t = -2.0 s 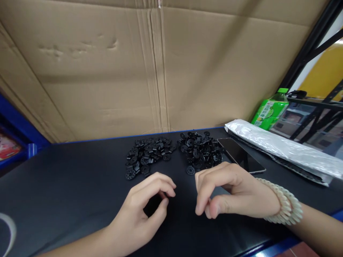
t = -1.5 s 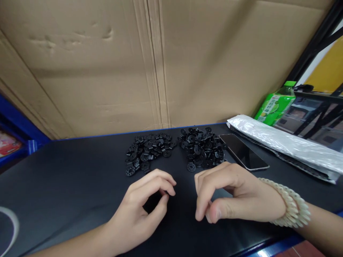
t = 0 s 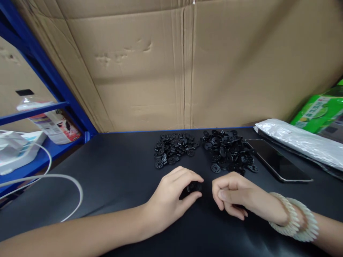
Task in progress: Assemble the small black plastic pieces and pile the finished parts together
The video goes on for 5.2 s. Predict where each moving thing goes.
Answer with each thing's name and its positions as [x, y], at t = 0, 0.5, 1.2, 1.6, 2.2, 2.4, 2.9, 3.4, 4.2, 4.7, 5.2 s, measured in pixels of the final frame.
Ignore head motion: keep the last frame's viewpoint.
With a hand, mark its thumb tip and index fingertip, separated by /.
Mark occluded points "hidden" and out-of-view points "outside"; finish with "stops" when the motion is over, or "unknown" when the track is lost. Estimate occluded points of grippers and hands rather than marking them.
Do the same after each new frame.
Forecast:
small black plastic piece: [195, 188] [205, 192] [208, 194] [208, 193] [208, 200] [210, 195] [208, 180] [244, 140] hidden hidden hidden
small black plastic piece: hidden hidden hidden hidden hidden hidden hidden hidden [197, 188] [193, 200] [201, 190]
left hand: [200, 193]/[206, 184] [209, 199]/[214, 188] [211, 198]/[219, 193] [211, 200]/[218, 191] [208, 203]/[216, 198] [200, 192]/[211, 183] [195, 184]/[208, 172] [205, 206]/[217, 191] [199, 199]/[203, 175] [205, 207]/[201, 204] [207, 202]/[209, 187]
right hand: [212, 194]/[221, 209] [210, 206]/[195, 186] [219, 205]/[202, 188] [222, 206]/[204, 189] [219, 210]/[201, 193] [220, 207]/[198, 185] [225, 196]/[201, 179] [241, 136]/[237, 132] [220, 171]/[217, 170] [227, 158]/[233, 194] [216, 183]/[215, 175]

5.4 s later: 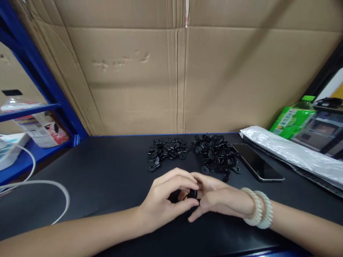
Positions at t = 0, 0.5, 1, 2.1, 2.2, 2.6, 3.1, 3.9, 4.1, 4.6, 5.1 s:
small black plastic piece: [193, 193] [196, 198] [196, 200] hidden hidden hidden hidden hidden hidden hidden hidden
small black plastic piece: hidden hidden hidden hidden hidden hidden [175, 186] [187, 191] [189, 188] [193, 197] [195, 198]
left hand: [198, 203]/[201, 191] [204, 207]/[207, 197] [204, 207]/[208, 200] [189, 188]/[198, 195] [190, 195]/[203, 199] [190, 202]/[187, 174] [185, 187]/[186, 180] [197, 206]/[196, 190] [200, 205]/[194, 184] [204, 210]/[205, 198] [207, 210]/[202, 204]
right hand: [202, 208]/[188, 187] [203, 211]/[188, 192] [203, 211]/[183, 189] [226, 159]/[211, 141] [220, 162]/[207, 156] [210, 183]/[211, 197] [203, 182]/[204, 185] [203, 168]/[210, 184] [196, 182]/[192, 178] [203, 208]/[179, 182] [201, 205]/[177, 177]

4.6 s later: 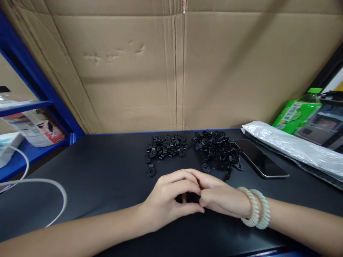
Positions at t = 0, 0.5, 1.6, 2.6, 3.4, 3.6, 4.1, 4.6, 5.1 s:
small black plastic piece: [151, 171] [151, 171] [151, 171] [149, 170] [166, 175] [171, 176] [186, 180] [187, 187] [192, 194]
left hand: [205, 212]/[205, 199] [207, 211]/[203, 205] [192, 216]/[211, 217] [146, 182]/[143, 166] [172, 189]/[175, 183] [180, 203]/[185, 196] [185, 177]/[187, 175] [188, 192]/[189, 184] [195, 201]/[198, 191]
right hand: [203, 209]/[178, 182] [201, 206]/[176, 177] [226, 149]/[215, 138] [256, 164]/[263, 166] [205, 176]/[213, 186] [191, 181]/[198, 188] [187, 172]/[183, 167] [187, 189]/[187, 190] [201, 207]/[183, 180]

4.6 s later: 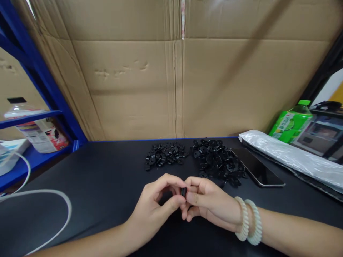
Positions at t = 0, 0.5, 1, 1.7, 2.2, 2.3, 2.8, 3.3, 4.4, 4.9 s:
small black plastic piece: [183, 193] [188, 200] [188, 201] [189, 203] [190, 206] [190, 206] [190, 207] [186, 210] [192, 194] [195, 184]
left hand: [184, 198]/[185, 190] [191, 208]/[194, 198] [194, 209]/[195, 199] [198, 212]/[201, 202] [196, 213]/[199, 208] [196, 213]/[200, 209] [192, 214]/[197, 210] [187, 213]/[192, 207] [185, 190]/[185, 192] [182, 188]/[187, 188]
right hand: [183, 195]/[184, 196] [197, 213]/[180, 186] [197, 213]/[179, 186] [199, 211]/[179, 185] [199, 219]/[174, 186] [199, 219]/[173, 186] [195, 220]/[172, 185] [196, 225]/[169, 185] [192, 202]/[178, 169] [204, 194]/[190, 179]

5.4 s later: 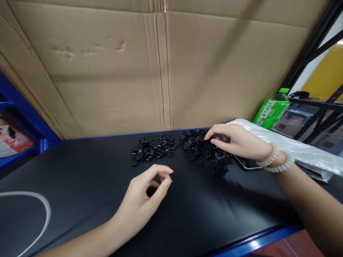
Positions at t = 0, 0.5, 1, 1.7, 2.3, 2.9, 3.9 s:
small black plastic piece: hidden hidden hidden [175, 181] [181, 193] [183, 194] [186, 186]
left hand: [167, 179]/[172, 176] [182, 196]/[181, 168] [176, 189]/[183, 178] [177, 187]/[180, 178] [187, 204]/[188, 189] [190, 203]/[192, 191] [176, 180]/[179, 179]
right hand: [214, 141]/[208, 142] [231, 204]/[243, 220] [222, 169]/[211, 172] [184, 189]/[185, 178] [185, 200]/[170, 186] [193, 205]/[172, 184] [196, 198]/[169, 175]

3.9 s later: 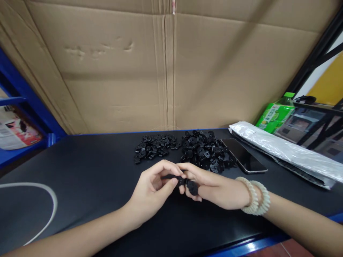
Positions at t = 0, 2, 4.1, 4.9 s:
small black plastic piece: hidden hidden [186, 188] [177, 188]
left hand: [179, 178]/[181, 177] [194, 175]/[195, 153] [183, 196]/[189, 174] [183, 189]/[189, 182]
right hand: [197, 197]/[172, 174] [228, 122]/[233, 131] [204, 204]/[194, 187] [179, 196]/[165, 174]

